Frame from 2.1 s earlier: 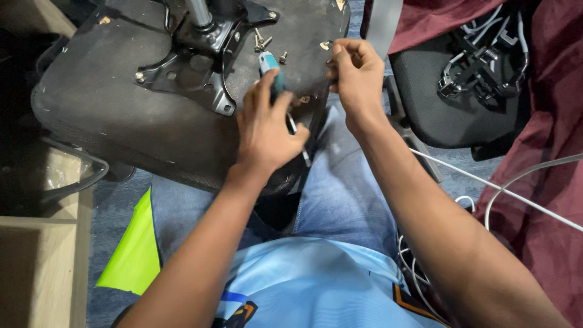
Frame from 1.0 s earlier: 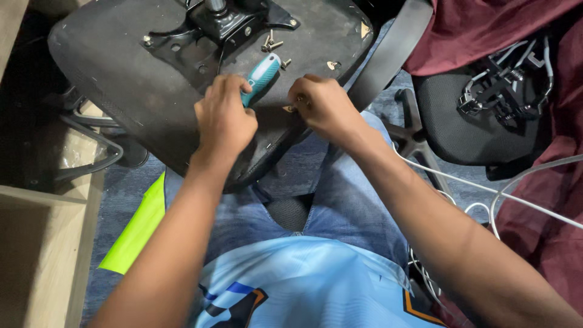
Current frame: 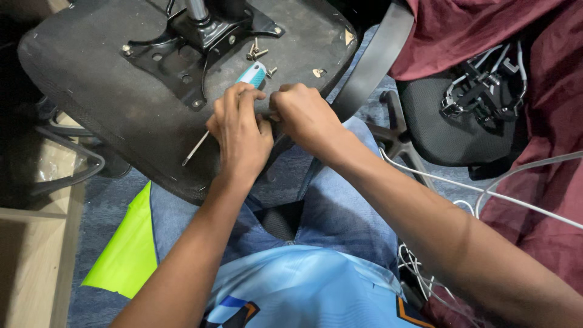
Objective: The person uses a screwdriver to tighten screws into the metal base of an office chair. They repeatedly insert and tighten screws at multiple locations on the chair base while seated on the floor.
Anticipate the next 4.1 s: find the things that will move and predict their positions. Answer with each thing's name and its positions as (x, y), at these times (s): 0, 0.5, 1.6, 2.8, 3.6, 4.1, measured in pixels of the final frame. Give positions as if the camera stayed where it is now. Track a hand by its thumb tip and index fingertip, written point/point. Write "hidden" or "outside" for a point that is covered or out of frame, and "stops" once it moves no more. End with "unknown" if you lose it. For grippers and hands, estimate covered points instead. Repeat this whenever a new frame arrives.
left hand: (261, 121)/(262, 96) (262, 121)/(263, 98) (258, 123)/(260, 101) (257, 127)/(260, 108) (255, 128)/(259, 113) (255, 127)/(260, 115)
right hand: (278, 118)/(280, 111) (268, 116)/(289, 114) (277, 120)/(286, 110) (276, 122)/(289, 118) (273, 120)/(279, 111) (268, 124)/(282, 118)

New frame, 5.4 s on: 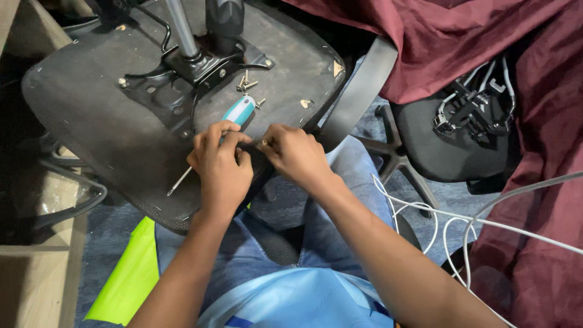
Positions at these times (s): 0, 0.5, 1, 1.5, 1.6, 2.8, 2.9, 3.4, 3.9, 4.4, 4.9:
right hand: (259, 146)/(269, 142) (256, 151)/(265, 141) (255, 157)/(264, 140) (259, 151)/(259, 140) (258, 152)/(266, 145) (253, 151)/(256, 143) (257, 152)/(256, 146) (255, 151)/(265, 149) (255, 150)/(257, 144) (258, 153)/(262, 147) (259, 157)/(265, 144)

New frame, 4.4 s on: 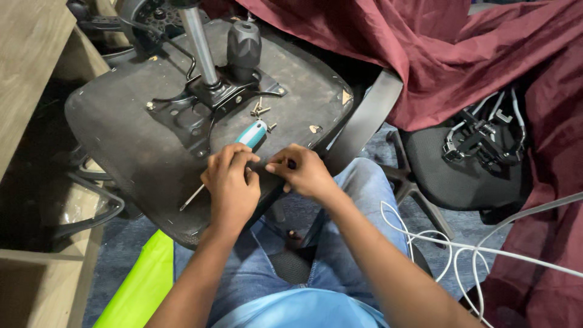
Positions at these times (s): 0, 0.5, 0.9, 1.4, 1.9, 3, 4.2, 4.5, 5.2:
teal and white screwdriver: (237, 149) (240, 147) (236, 148) (237, 150) (237, 150) (241, 142) (281, 116) (283, 117) (270, 112)
left hand: (250, 173)/(255, 160) (252, 175)/(256, 165) (251, 176)/(255, 166) (253, 176)/(257, 168) (253, 177)/(257, 168) (242, 151)/(235, 131) (280, 168)/(272, 164) stops
right hand: (267, 168)/(271, 163) (268, 172)/(274, 159) (268, 174)/(269, 160) (267, 170)/(276, 165) (266, 176)/(266, 163) (258, 146)/(287, 102) (264, 118)/(293, 58) (265, 117)/(294, 60) (260, 114)/(268, 56)

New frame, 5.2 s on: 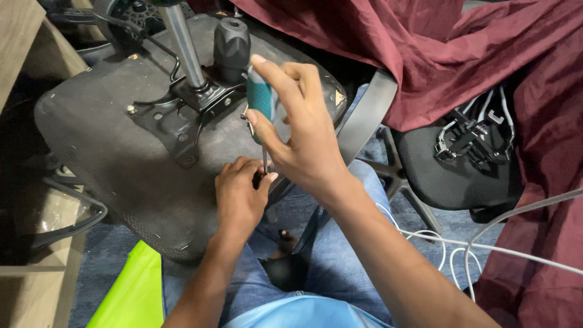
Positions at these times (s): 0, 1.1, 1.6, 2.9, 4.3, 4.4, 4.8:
teal and white screwdriver: (261, 118) (263, 116) (267, 120) (262, 121) (272, 127) (270, 133) (279, 134)
left hand: (273, 174)/(263, 167) (250, 176)/(258, 159) (250, 174)/(258, 158) (252, 173)/(259, 161) (271, 147)/(260, 110) (283, 143)/(274, 119) (295, 142)/(284, 113)
right hand: (251, 120)/(259, 59) (256, 127)/(264, 64) (257, 118)/(266, 60) (250, 127)/(260, 68) (258, 145)/(251, 98) (265, 138)/(246, 105) (282, 134)/(270, 105)

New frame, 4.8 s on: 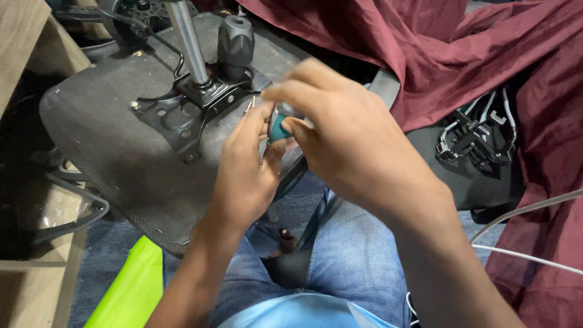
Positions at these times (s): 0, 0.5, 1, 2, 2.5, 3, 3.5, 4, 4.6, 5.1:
teal and white screwdriver: (281, 128) (273, 139) (277, 130) (279, 127) (272, 131) (270, 137) (276, 128) (265, 127) (272, 124) (271, 125)
left hand: (296, 138)/(286, 109) (294, 141)/(281, 106) (289, 148)/(273, 104) (293, 142)/(280, 101) (290, 140)/(270, 108) (292, 150)/(267, 106) (281, 149)/(261, 90) (279, 157)/(264, 134) (268, 172)/(263, 166) (257, 178)/(260, 164)
right hand: (283, 128)/(272, 98) (271, 136)/(264, 111) (263, 131)/(278, 96) (264, 140)/(275, 101) (266, 147)/(259, 109) (261, 149)/(256, 111) (267, 124)/(275, 91) (255, 115)/(258, 82) (265, 110)/(268, 77) (268, 113)/(268, 78)

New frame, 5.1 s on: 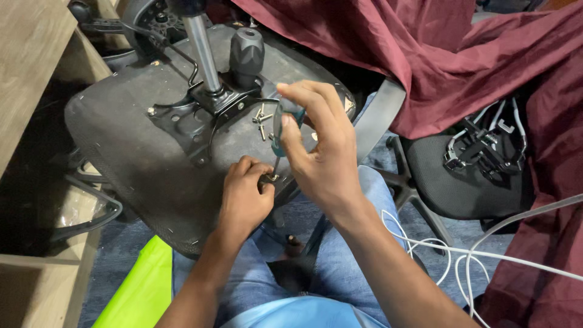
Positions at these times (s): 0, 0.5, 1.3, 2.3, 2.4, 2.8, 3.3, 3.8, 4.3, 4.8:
small metal screw: (274, 178) (275, 175) hidden (276, 160) (276, 162) (277, 165) stops
left hand: (267, 184)/(270, 170) (263, 184)/(269, 173) (265, 182)/(268, 170) (264, 180)/(269, 171) (265, 180)/(270, 170) (277, 176)/(270, 170) (268, 180)/(270, 166) (261, 180)/(268, 169) stops
right hand: (281, 122)/(282, 90) (280, 127)/(293, 92) (273, 144)/(275, 123) (280, 135)/(296, 109) (286, 135)/(295, 107) (282, 137)/(286, 107) (271, 126)/(278, 91) (282, 120)/(279, 88) (264, 125)/(269, 96) (281, 121)/(276, 91)

